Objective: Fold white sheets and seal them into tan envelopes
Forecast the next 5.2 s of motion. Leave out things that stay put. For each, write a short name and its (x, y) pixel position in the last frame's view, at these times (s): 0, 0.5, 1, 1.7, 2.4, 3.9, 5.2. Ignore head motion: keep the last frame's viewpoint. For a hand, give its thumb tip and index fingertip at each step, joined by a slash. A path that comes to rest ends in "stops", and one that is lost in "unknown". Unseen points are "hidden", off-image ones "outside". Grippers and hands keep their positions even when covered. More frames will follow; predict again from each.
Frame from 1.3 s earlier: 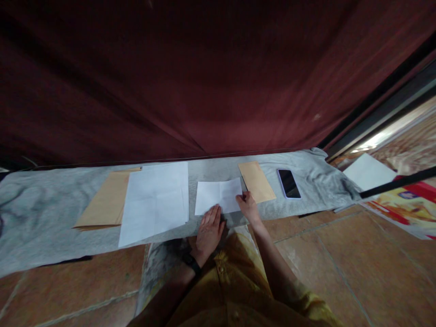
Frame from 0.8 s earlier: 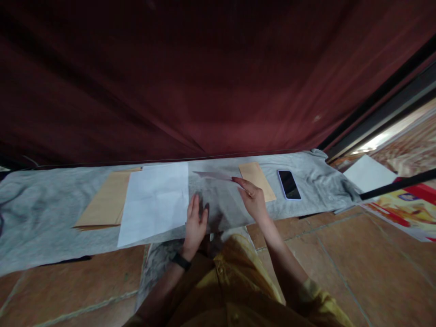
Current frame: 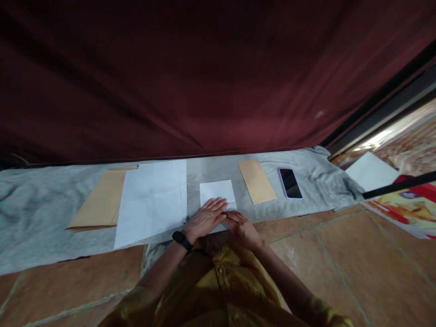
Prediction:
folded white paper: (218, 205) (218, 205) (219, 205) (219, 200) (217, 193) stops
left hand: (225, 217)/(230, 206) (218, 211)/(222, 199) (205, 206)/(210, 194) (190, 219)/(194, 213) (204, 205)/(203, 207) (225, 213)/(226, 199) (215, 207)/(212, 194)
right hand: (232, 230)/(220, 219) (232, 233)/(224, 213) (241, 219)/(228, 206) (240, 211)/(229, 203) (233, 201)/(231, 195) (230, 195)/(233, 185) (229, 200)/(230, 188)

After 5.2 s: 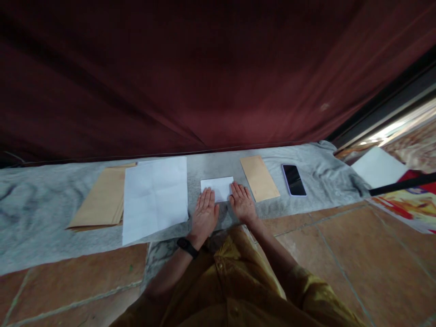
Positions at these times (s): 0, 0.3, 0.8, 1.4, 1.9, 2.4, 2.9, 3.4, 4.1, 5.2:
left hand: (217, 205)/(214, 192) (224, 196)/(222, 184) (218, 198)/(216, 185) (214, 198)/(207, 185) (213, 198)/(207, 185) (213, 195)/(209, 185) (217, 193)/(216, 188) (213, 188)/(211, 184) (225, 216)/(220, 199) (221, 220)/(216, 204)
right hand: (231, 197)/(231, 185) (231, 198)/(232, 186) (218, 194)/(218, 183) (230, 189)/(233, 177) (233, 186)/(233, 180) (238, 182)/(232, 178) (219, 207)/(213, 198) (238, 193)/(241, 182) (236, 191)/(235, 182) (221, 197)/(217, 187)

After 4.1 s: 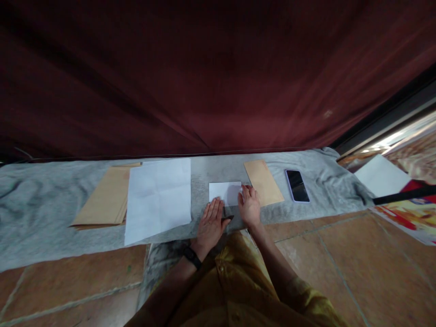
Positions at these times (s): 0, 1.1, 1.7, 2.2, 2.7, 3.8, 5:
left hand: (228, 220)/(223, 203) (223, 224)/(219, 208) (223, 224)/(218, 208) (215, 224)/(214, 208) (144, 217)/(139, 210) (214, 213)/(214, 201) (224, 200)/(217, 187)
right hand: (239, 195)/(238, 186) (224, 200)/(221, 190) (242, 202)/(238, 191) (222, 212)/(218, 202) (224, 212)/(220, 200) (218, 214)/(213, 202) (234, 217)/(234, 201)

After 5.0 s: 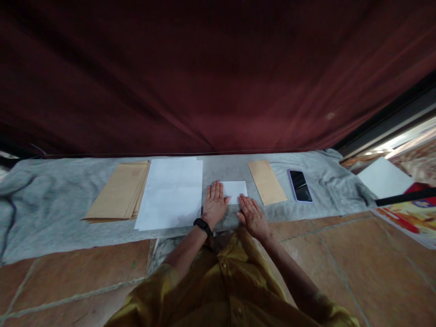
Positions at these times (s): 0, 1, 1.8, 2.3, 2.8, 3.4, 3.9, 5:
tan envelope: (116, 191) (116, 191) (116, 191) (116, 191) hidden hidden (140, 193) (190, 201)
left hand: (228, 198)/(222, 185) (221, 200)/(218, 187) (218, 201)/(215, 189) (174, 195)/(169, 183) unknown
right hand: (239, 214)/(239, 199) (236, 202)/(235, 190) (228, 199)/(225, 189) (223, 204)/(217, 194) stops

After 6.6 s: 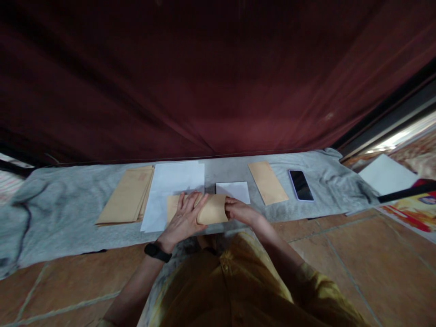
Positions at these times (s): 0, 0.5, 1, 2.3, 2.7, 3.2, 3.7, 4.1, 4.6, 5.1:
folded white paper: (233, 192) (233, 192) (233, 192) (233, 193) (237, 196) (228, 202) (223, 201) (219, 201) (221, 194) (223, 196)
tan envelope: (197, 210) (199, 212) (192, 208) (185, 206) (185, 206) (185, 206) (189, 205) (189, 204) (195, 203) (197, 203)
left hand: (206, 224)/(207, 196) (204, 224)/(212, 200) (199, 220)/(203, 193) (193, 219)/(192, 190) (193, 219)/(191, 189) (193, 220)/(193, 190) (197, 217)/(197, 189) (198, 217)/(196, 189) (203, 218)/(202, 189) (204, 218)/(204, 189)

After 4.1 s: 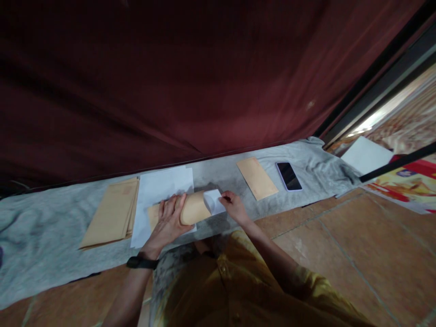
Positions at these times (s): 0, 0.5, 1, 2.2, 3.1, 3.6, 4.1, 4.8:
folded white paper: (210, 203) (211, 197) (213, 198) (217, 197) hidden hidden hidden hidden
tan envelope: (179, 212) (185, 210) (187, 210) (190, 207) (209, 185) stops
left hand: (190, 223)/(184, 195) (195, 224)/(190, 195) (196, 223)/(193, 194) (198, 219)/(199, 191) (219, 207)/(211, 198) (210, 210)/(198, 198) (210, 212)/(199, 199) (207, 211)/(205, 203)
right hand: (220, 198)/(219, 200) (213, 206)/(208, 206) (216, 205)/(217, 196) (217, 206)/(215, 204) (221, 199)/(222, 199) (226, 202)/(226, 193) (225, 203)/(221, 199) (224, 203)/(220, 201)

